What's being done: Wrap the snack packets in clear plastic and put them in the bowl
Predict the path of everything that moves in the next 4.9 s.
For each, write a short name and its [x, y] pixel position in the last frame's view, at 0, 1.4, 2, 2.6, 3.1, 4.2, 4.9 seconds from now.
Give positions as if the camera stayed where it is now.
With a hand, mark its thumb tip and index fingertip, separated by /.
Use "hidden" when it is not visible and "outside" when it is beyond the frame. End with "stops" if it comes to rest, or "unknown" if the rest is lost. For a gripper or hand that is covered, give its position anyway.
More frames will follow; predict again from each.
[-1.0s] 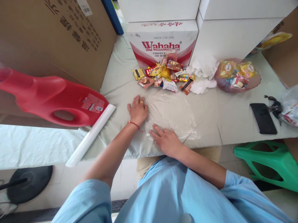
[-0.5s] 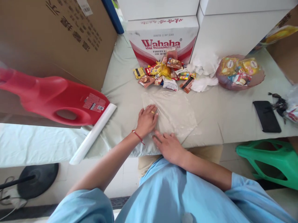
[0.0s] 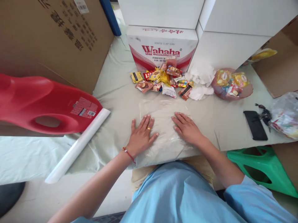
white and brown snack packet: [169, 91] [181, 97] [167, 127] [166, 125] [166, 125] [168, 124] [162, 125]
clear plastic sheet: [164, 129] [164, 129] [164, 129] [166, 127] [164, 123] [168, 121] [162, 125]
left hand: [157, 132]/[155, 118] [157, 137]/[152, 120] [153, 135]/[149, 120] [143, 143]/[146, 144] [142, 121]/[141, 124] [160, 128]/[167, 121] [132, 119]/[137, 117]
right hand: [175, 127]/[171, 119] [179, 106]/[179, 92] [171, 134]/[167, 119] [191, 139]/[187, 140] [185, 112]/[182, 110] [167, 108]/[167, 107] [168, 131]/[157, 126]

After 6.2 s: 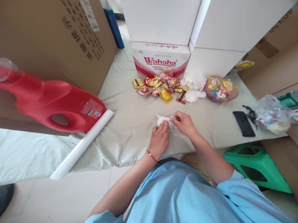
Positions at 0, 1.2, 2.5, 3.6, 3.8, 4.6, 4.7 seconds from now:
white and brown snack packet: [163, 122] hidden [223, 82] stops
clear plastic sheet: [164, 123] hidden [223, 82] stops
clear plastic sheet: hidden hidden [171, 123] [167, 118] [165, 120] [170, 123] [170, 121]
left hand: [166, 133]/[170, 125] [150, 142]/[150, 141] [169, 121]/[167, 126] [151, 117]/[153, 121] [161, 121]/[161, 126] [158, 122]/[153, 122] [164, 124]/[162, 126]

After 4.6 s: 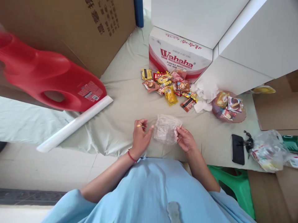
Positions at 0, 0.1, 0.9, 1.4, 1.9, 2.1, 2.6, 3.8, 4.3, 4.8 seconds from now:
clear plastic sheet: [167, 129] [167, 128] [167, 121] [159, 117] [161, 123] [164, 119] [167, 136] [158, 124] [162, 119] [154, 118]
left hand: [154, 126]/[150, 124] [160, 131]/[157, 131] [150, 122]/[148, 126] [150, 123]/[147, 126] [137, 123]/[135, 127] [135, 126]/[133, 130] [149, 151]/[147, 153] [133, 127]/[130, 122] [142, 116]/[145, 115] [136, 120]/[143, 115]
right hand: [177, 128]/[177, 129] [175, 128]/[175, 129] [182, 128]/[182, 130] [163, 134]/[166, 127] [174, 127]/[175, 128] [187, 124]/[189, 124] [171, 125]/[170, 122] [178, 128]/[179, 128] [184, 129]/[183, 129] [160, 121]/[159, 115]

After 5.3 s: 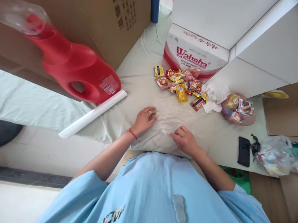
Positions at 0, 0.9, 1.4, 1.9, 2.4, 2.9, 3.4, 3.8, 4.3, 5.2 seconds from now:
yellow snack packet: [182, 94] [182, 94] [193, 91] [170, 125] [171, 125] [171, 125] [171, 124] [166, 120] [170, 124] [165, 118]
clear plastic sheet: [175, 119] [174, 124] [171, 125] [171, 125] [171, 125] [172, 119] [172, 118] [165, 118] [171, 124] [166, 118]
left hand: [156, 117]/[157, 114] [149, 135]/[161, 121] [148, 135]/[161, 121] [147, 135]/[158, 121] [148, 139]/[153, 137] [153, 115]/[151, 118] [160, 115]/[154, 103] [158, 113]/[156, 104] [167, 123]/[171, 123] [152, 137]/[159, 133]
right hand: [173, 137]/[169, 137] [193, 112]/[192, 110] [191, 99]/[192, 94] [177, 130]/[172, 122] [189, 145]/[184, 144] [190, 118]/[188, 118] [173, 108]/[173, 104] [171, 125]/[164, 120] [173, 131]/[167, 120] [158, 124]/[164, 118]

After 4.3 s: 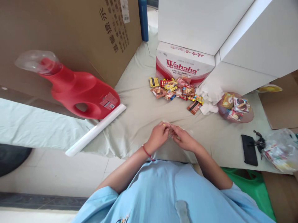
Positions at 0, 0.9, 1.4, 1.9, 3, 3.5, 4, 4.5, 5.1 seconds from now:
yellow snack packet: [169, 130] [163, 126] [207, 117] [246, 112] [249, 114] stops
clear plastic sheet: [169, 130] [163, 126] [208, 116] [246, 112] [249, 114] stops
clear plastic sheet: hidden hidden hidden hidden [186, 131] [174, 138] [169, 129] [165, 129] [165, 134]
left hand: [166, 130]/[170, 129] [154, 145]/[160, 141] [153, 139]/[153, 138] [154, 139]/[155, 137] [165, 145]/[163, 137] [167, 134]/[163, 137] [165, 129]/[160, 131] [156, 125]/[153, 128] [156, 130]/[154, 131]
right hand: [173, 137]/[167, 126] [158, 132]/[164, 125] [216, 118]/[213, 113] [251, 110]/[254, 107] [190, 127]/[190, 131] [185, 134]/[185, 133] [175, 138]/[171, 137] [187, 132]/[186, 132] [177, 132]/[177, 133]

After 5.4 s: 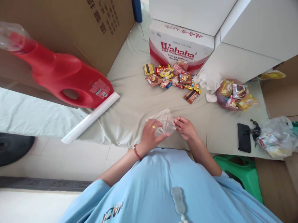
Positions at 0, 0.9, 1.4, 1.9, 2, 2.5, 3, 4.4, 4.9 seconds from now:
clear plastic sheet: [164, 121] [168, 123] [163, 106] [169, 110] [175, 111] [170, 124] [167, 127] [162, 118] [166, 121]
left hand: [168, 133]/[161, 127] [158, 120]/[156, 122] [130, 115]/[127, 115] [154, 114]/[151, 98] [162, 110]/[161, 99] [152, 104]/[154, 114] [150, 112]/[154, 118] [144, 109]/[141, 104] [151, 122]/[155, 117]
right hand: [174, 120]/[175, 122] [174, 122]/[176, 125] [192, 117]/[192, 118] [190, 122]/[190, 124] [191, 123]/[191, 125] [197, 126]/[195, 126] [175, 109]/[176, 111] [162, 129]/[159, 120] [168, 128]/[163, 123]

